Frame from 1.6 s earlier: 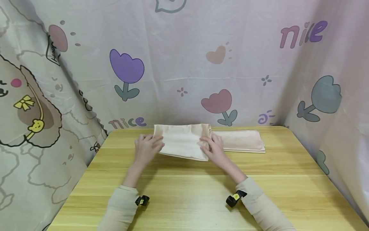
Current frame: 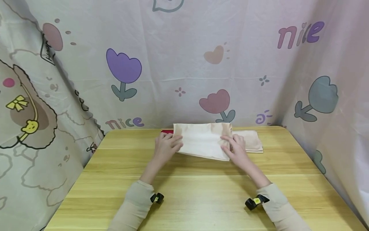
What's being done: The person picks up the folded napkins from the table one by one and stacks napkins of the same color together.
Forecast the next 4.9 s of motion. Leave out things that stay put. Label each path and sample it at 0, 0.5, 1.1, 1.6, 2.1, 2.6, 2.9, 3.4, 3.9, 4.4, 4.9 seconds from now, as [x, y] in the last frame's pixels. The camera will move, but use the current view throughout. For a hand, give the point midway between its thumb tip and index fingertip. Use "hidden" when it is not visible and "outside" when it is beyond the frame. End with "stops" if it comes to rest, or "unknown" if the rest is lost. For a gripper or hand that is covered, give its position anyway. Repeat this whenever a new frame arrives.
folded cream napkin: [202, 141] [210, 140] [220, 138] [226, 136] [232, 134] [234, 133] [236, 134] [238, 134] [237, 136] [235, 137] [235, 138]
left hand: [179, 141] [187, 140] [196, 138] [202, 137] [208, 135] [212, 135] [214, 135] [216, 137] [216, 138] stops
right hand: [218, 143] [227, 143] [237, 140] [243, 138] [249, 135] [252, 134] [254, 133] [255, 133] [253, 134] [252, 135] [250, 136]

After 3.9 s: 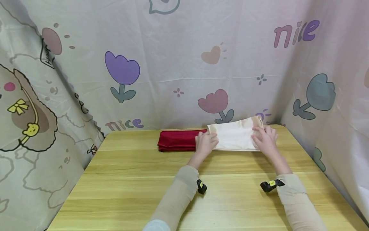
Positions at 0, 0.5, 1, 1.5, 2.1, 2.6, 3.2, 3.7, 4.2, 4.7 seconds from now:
left hand: [215, 138] [215, 139] [214, 140] [213, 141] [213, 142] [213, 142] [210, 144] [206, 148] [201, 151] [196, 152]
right hand: [251, 133] [251, 134] [248, 135] [249, 136] [249, 138] [250, 138] [256, 140] [261, 142] [263, 143] [265, 144]

